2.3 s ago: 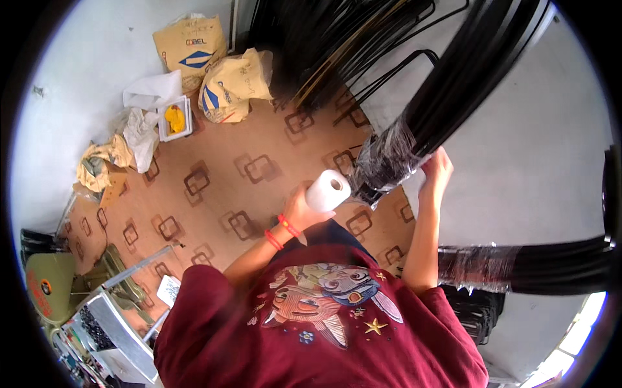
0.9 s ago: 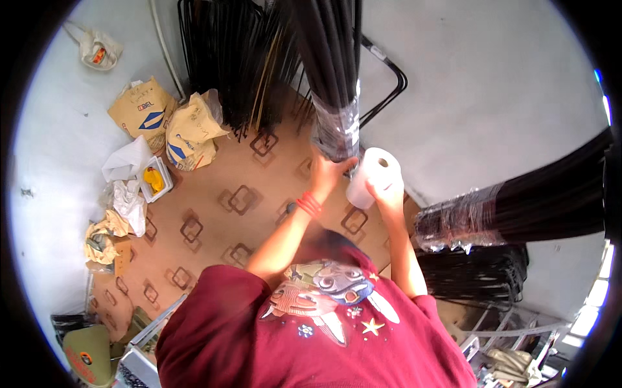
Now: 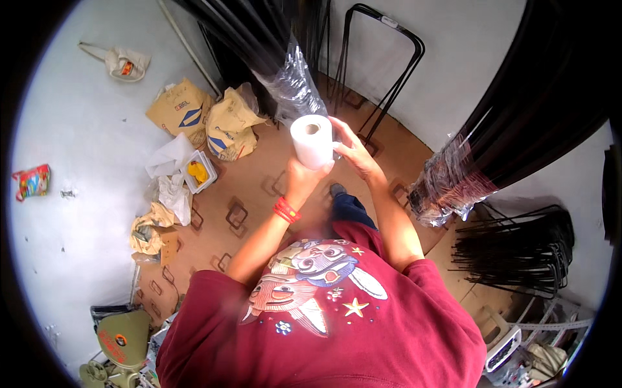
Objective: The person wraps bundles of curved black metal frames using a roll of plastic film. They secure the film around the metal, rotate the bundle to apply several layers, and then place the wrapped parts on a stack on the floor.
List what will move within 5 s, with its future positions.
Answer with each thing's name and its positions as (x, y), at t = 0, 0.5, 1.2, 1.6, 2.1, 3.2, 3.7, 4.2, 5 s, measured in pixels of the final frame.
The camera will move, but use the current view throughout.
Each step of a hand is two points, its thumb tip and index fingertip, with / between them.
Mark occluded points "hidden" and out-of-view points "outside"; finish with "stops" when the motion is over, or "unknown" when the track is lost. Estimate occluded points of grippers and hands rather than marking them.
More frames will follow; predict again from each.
roll of plastic film: (312, 142) (302, 157) (192, 175) hidden hidden hidden hidden hidden hidden
bundle of curved black metal frames: (248, 34) (248, 34) (248, 34) (248, 34) hidden hidden hidden (563, 229) outside
left hand: (332, 164)/(313, 143) (317, 180)/(308, 157) (173, 226)/(225, 163) unknown
right hand: (331, 145)/(329, 118) (323, 141)/(326, 121) (345, 120)/(343, 99) unknown

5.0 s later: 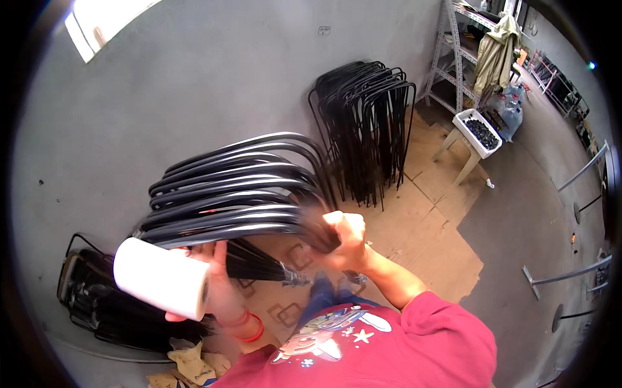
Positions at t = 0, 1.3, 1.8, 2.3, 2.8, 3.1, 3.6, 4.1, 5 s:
roll of plastic film: (161, 278) (360, 145) (377, 136) (367, 176) (367, 241) (378, 221) (385, 173) (382, 171) (393, 174)
bundle of curved black metal frames: (238, 194) (367, 132) (387, 143) (393, 193) (379, 199) (377, 193) (416, 180) stops
left hand: (171, 319)/(179, 244) (360, 153)/(366, 140) (390, 140)/(381, 133) (386, 176)/(361, 179) (384, 238)/(358, 232) (398, 215)/(374, 222) (393, 179)/(378, 181) (399, 183)/(379, 193) (382, 199)/(384, 201)
right hand: (309, 244)/(319, 226) (408, 161)/(408, 151) (420, 181)/(422, 171) (420, 175)/(409, 171) (387, 186)/(379, 187) (390, 184)/(378, 183) (391, 155)/(366, 173) (385, 160)/(365, 173) (400, 162)/(370, 171)

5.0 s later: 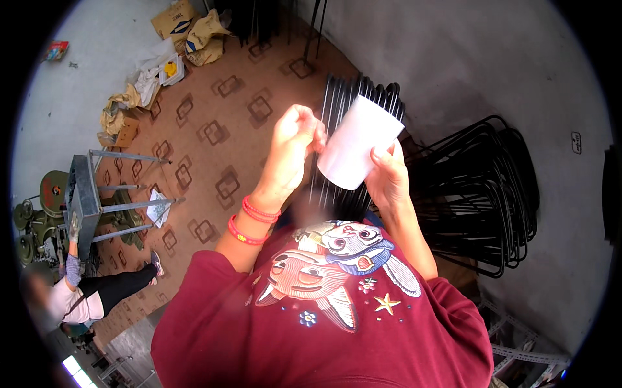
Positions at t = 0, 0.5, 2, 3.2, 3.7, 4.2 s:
roll of plastic film: (360, 143) (367, 132) (365, 134) (382, 170) (376, 161) (399, 156)
left hand: (313, 112)/(316, 122) (345, 139)/(342, 121) (327, 99)/(335, 108) (329, 176)/(325, 173) (359, 125)/(360, 133) (357, 77)/(351, 90)
right hand: (375, 150)/(371, 114) (357, 147)/(379, 113) (358, 147)/(381, 114) (416, 161)/(362, 142) (384, 167)/(377, 127) (434, 164)/(403, 123)

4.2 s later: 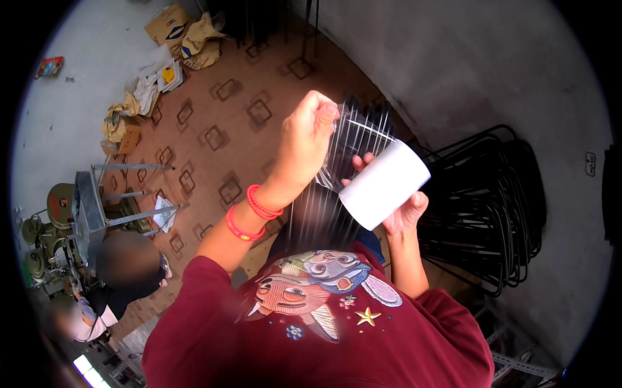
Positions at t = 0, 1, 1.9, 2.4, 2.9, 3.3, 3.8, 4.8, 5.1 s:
roll of plastic film: (384, 184) (413, 129) hidden hidden hidden (328, 163) (323, 68) (409, 64) (416, 73)
bundle of curved black metal frames: (332, 179) (332, 179) (338, 183) (348, 180) (348, 180) (354, 181) (358, 186) (378, 175) (376, 178)
left hand: (334, 101)/(330, 114) (302, 66)/(294, 76) (323, 129)/(334, 144) (333, 137)/(342, 149) (345, 146)/(354, 149) (321, 131)/(344, 138) (307, 55)/(317, 62) (432, 117)/(421, 142) (435, 157)/(430, 159)
right hand: (422, 193)/(390, 145) (425, 114)/(413, 110) (354, 153)/(343, 154) (348, 163)/(337, 163) (400, 142)/(394, 145) (326, 108)/(336, 117) (342, 97)/(347, 105) (403, 45)/(399, 56) (414, 53)/(407, 63)

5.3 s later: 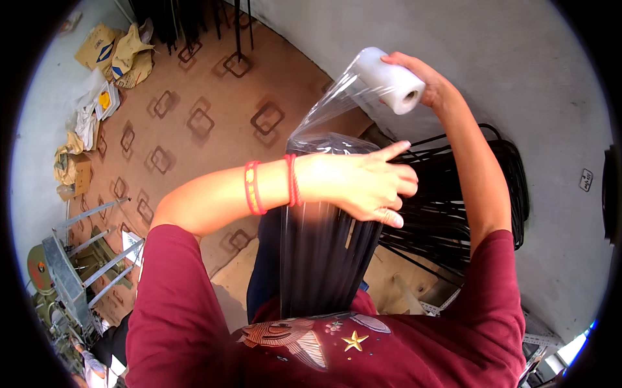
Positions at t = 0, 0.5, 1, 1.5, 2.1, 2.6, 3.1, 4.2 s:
roll of plastic film: (391, 81) (405, 217) (322, 191) (193, 153) (441, 160) (369, 186) (262, 224) (252, 245)
bundle of curved black metal frames: (328, 238) (327, 234) (311, 223) (311, 223) (344, 222) (326, 233) stops
left hand: (398, 226)/(384, 205) (397, 226)/(366, 199) (261, 206)/(259, 202) (169, 159)/(207, 157) (348, 184)/(351, 161) (312, 214)/(328, 220) (254, 233)/(254, 189) (255, 253)/(265, 236)
right hand: (381, 58)/(377, 67) (407, 180)/(397, 186) (305, 210)/(291, 214) (357, 164)/(351, 184) (440, 161)/(431, 146) (335, 203)/(320, 209) (332, 219)/(329, 208) (351, 220)/(339, 212)

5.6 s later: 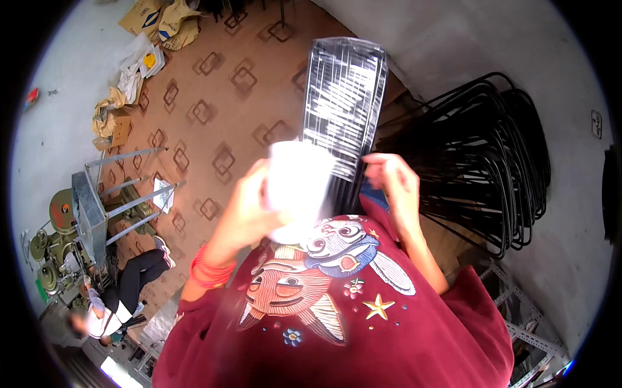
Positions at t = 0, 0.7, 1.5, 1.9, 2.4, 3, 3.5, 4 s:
roll of plastic film: (298, 190) (320, 208) (340, 225) (335, 226) (355, 189) (301, 203) (256, 214) (302, 252)
bundle of curved black metal frames: (342, 121) (342, 121) (342, 121) (342, 121) (342, 121) (342, 121) (319, 154) (312, 174)
left hand: (295, 202)/(290, 162) (327, 171)/(326, 157) (344, 241)/(322, 213) (339, 250)/(317, 215) (282, 161)/(290, 161) (295, 157)/(313, 161) (268, 226)/(254, 195) (303, 276)/(296, 240)
right hand: (372, 169)/(363, 159) (345, 167)/(334, 162) (371, 168)/(342, 161) (335, 247)/(357, 204) (352, 185)/(363, 162) (319, 156)/(310, 149) (336, 179)/(340, 170) (296, 272)/(304, 237)

